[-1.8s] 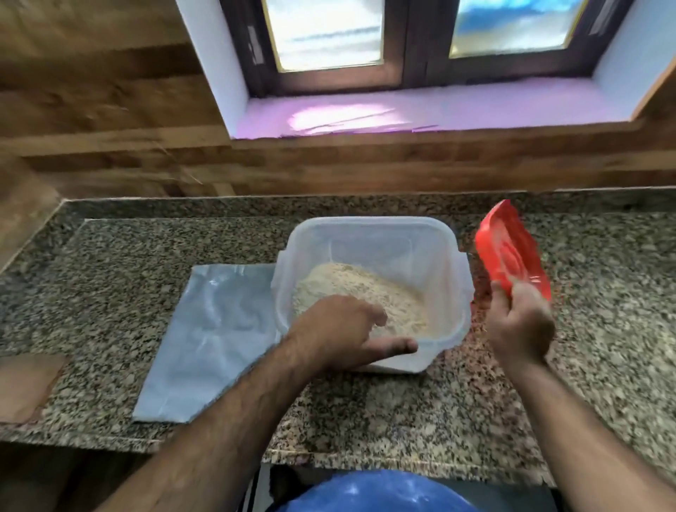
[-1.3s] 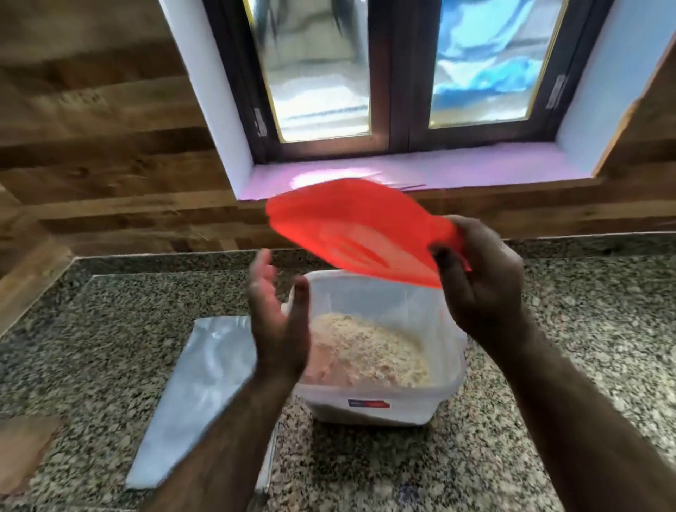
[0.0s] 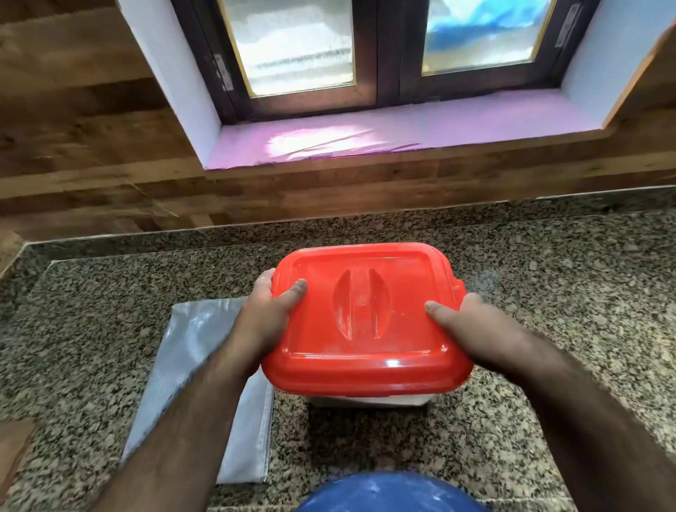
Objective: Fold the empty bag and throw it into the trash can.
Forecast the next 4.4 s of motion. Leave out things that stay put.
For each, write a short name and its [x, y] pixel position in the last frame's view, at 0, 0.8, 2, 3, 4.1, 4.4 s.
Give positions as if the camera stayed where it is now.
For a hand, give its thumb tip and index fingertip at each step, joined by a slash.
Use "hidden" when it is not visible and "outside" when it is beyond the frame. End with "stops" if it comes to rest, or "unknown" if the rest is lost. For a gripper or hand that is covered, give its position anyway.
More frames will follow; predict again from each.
red plastic lid: [363, 312] [363, 313] [359, 217] [358, 193] stops
translucent plastic flour container: [368, 397] [368, 397] [361, 285] [369, 253] stops
empty whitish plastic bag: [195, 369] [195, 369] [195, 369] [195, 369] [136, 378] [139, 415]
left hand: [306, 273]/[290, 271] [293, 271]/[268, 283] [329, 234]/[316, 220] [230, 343]/[198, 324] [145, 391]/[151, 377] [140, 397]/[144, 393]
right hand: [426, 298]/[449, 311] [413, 275]/[452, 287] [380, 237]/[388, 224] [285, 364]/[295, 338] [268, 361]/[267, 340] [264, 381]/[255, 376]

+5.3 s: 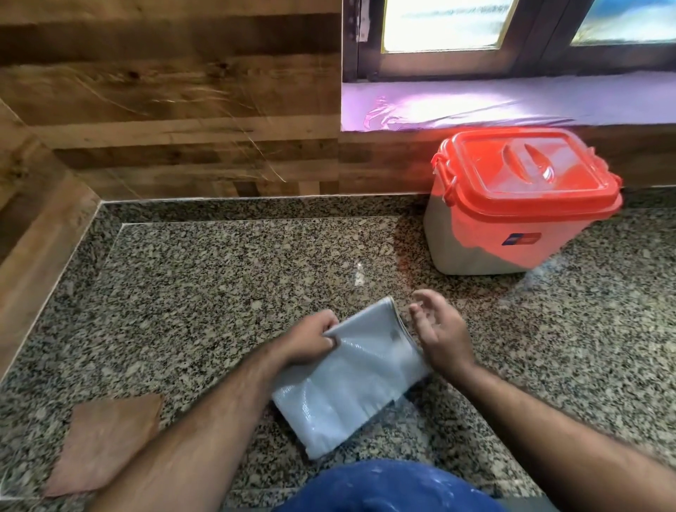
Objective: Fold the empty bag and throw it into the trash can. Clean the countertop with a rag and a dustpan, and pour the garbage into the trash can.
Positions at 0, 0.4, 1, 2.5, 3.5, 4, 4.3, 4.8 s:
empty whitish plastic bag: [352, 375] [346, 311] [375, 397] outside outside outside outside outside
left hand: [333, 340]/[338, 338] [317, 297]/[315, 288] [302, 352]/[308, 343] outside outside unknown
right hand: [413, 306]/[413, 293] [373, 316]/[372, 295] [381, 328]/[369, 318] outside outside outside outside outside

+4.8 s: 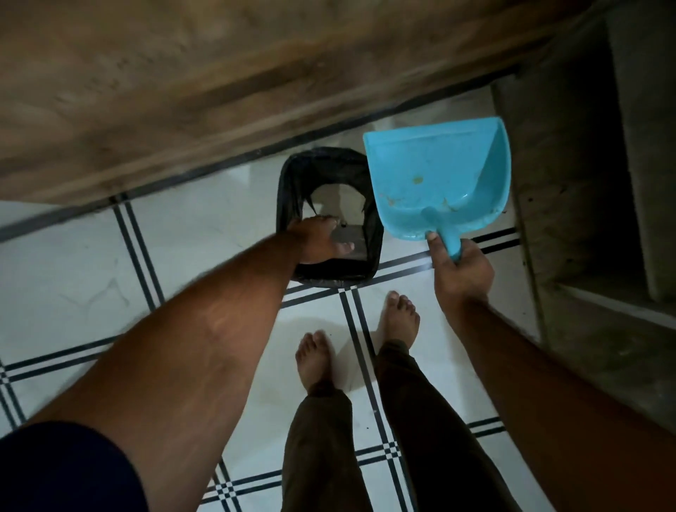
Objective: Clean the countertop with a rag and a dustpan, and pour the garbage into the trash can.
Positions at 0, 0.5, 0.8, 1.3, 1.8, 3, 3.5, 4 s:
light blue dustpan: [438, 179] hidden hidden hidden hidden hidden hidden outside

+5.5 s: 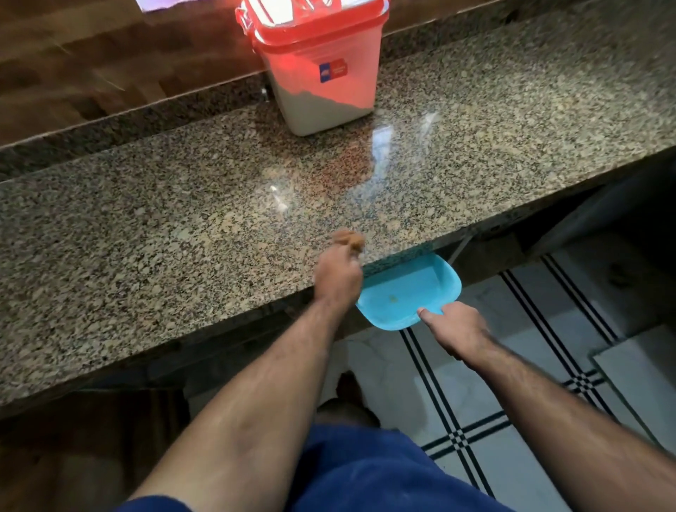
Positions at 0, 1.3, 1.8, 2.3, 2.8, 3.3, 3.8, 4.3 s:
light blue dustpan: [409, 292] [488, 257] [492, 257] [505, 260] [498, 280] [377, 452] outside outside
orange-brown rag: [349, 242] [451, 213] [415, 222] [390, 218] [455, 250] [291, 505] outside outside
left hand: [354, 248]/[366, 259] [440, 232]/[454, 218] [420, 241]/[431, 235] [403, 233]/[410, 223] [439, 256]/[449, 256] outside/[266, 511] outside outside
right hand: [420, 306]/[436, 324] [486, 272]/[501, 284] [492, 269]/[503, 281] [502, 270]/[521, 278] [495, 293]/[511, 300] [396, 425]/[423, 429] outside outside

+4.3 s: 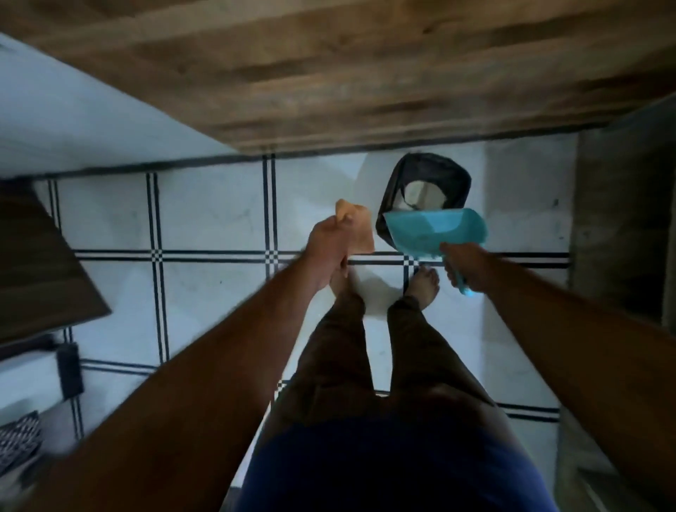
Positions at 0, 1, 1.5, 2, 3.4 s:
light blue dustpan: [434, 231] [422, 203] hidden hidden outside
orange-brown rag: [356, 227] [356, 198] [366, 198] [369, 205] outside
left hand: [352, 222]/[357, 234] [356, 193]/[357, 198] [366, 197]/[372, 202] [364, 203]/[372, 206] outside
right hand: [446, 245]/[448, 253] [404, 237]/[413, 250] unknown

